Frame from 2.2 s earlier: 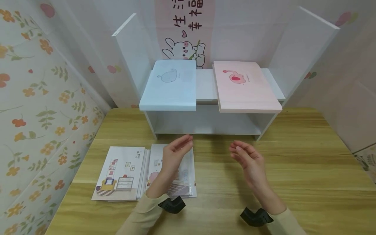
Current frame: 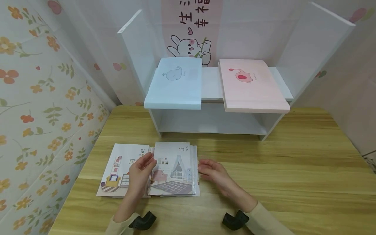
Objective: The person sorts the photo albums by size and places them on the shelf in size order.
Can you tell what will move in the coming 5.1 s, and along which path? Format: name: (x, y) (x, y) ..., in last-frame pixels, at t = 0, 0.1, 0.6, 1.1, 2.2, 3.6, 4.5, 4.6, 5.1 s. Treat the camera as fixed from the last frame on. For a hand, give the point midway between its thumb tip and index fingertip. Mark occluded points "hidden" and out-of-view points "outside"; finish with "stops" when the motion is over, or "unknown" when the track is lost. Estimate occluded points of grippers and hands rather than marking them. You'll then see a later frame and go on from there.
stack of albums with pink sofa and gray canopy cover: (175, 167) (175, 167) (175, 167) (176, 167) (177, 168) (184, 165) (195, 144) (195, 142) (190, 134)
left hand: (155, 158) (154, 159) (156, 164) (158, 166) (159, 165) (166, 166) (175, 149) (175, 148) (171, 141)
right hand: (201, 165) (201, 165) (202, 164) (203, 163) (203, 163) (205, 168) (217, 149) (216, 147) (211, 139)

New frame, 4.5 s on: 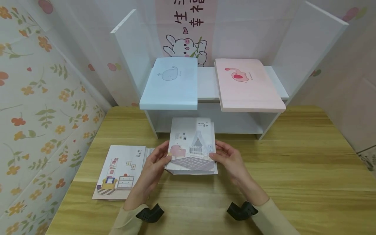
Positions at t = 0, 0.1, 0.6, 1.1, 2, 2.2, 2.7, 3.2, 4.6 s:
stack of albums with pink sofa and gray canopy cover: (192, 145) (192, 142) (187, 135) (185, 132) (184, 129) (183, 126) (181, 121) stops
left hand: (172, 150) (172, 148) (167, 141) (166, 141) (166, 142) (166, 140) (164, 133) (164, 131) (155, 147)
right hand: (214, 149) (213, 147) (208, 139) (205, 137) (203, 143) (202, 141) (200, 136) (202, 135) (190, 156)

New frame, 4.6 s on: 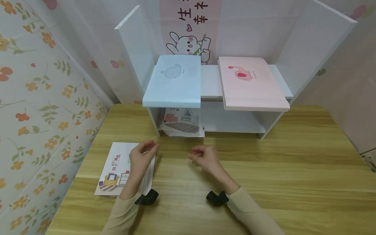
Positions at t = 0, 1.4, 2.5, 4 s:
left hand: (157, 145) (125, 156) (102, 166) (111, 169)
right hand: (192, 154) (169, 166) (152, 176) (153, 174)

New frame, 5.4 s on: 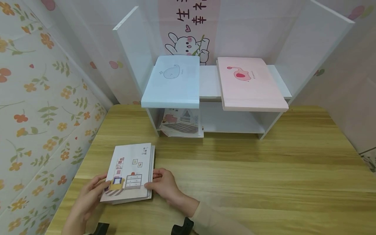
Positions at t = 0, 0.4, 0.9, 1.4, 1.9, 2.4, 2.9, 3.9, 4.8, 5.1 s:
stack of albums with yellow sofa and dresser cover: (129, 172) (130, 175) (133, 174) (140, 171) (156, 166) (177, 158) (194, 151) (225, 141) (237, 133) (237, 131)
left hand: (113, 178) (109, 183) (111, 184) (117, 183) (133, 178) (155, 170) (173, 162) (204, 148) (219, 142) (220, 140)
right hand: (149, 180) (151, 180) (155, 178) (164, 177) (180, 175) (200, 169) (218, 164) (249, 155) (260, 146) (259, 143)

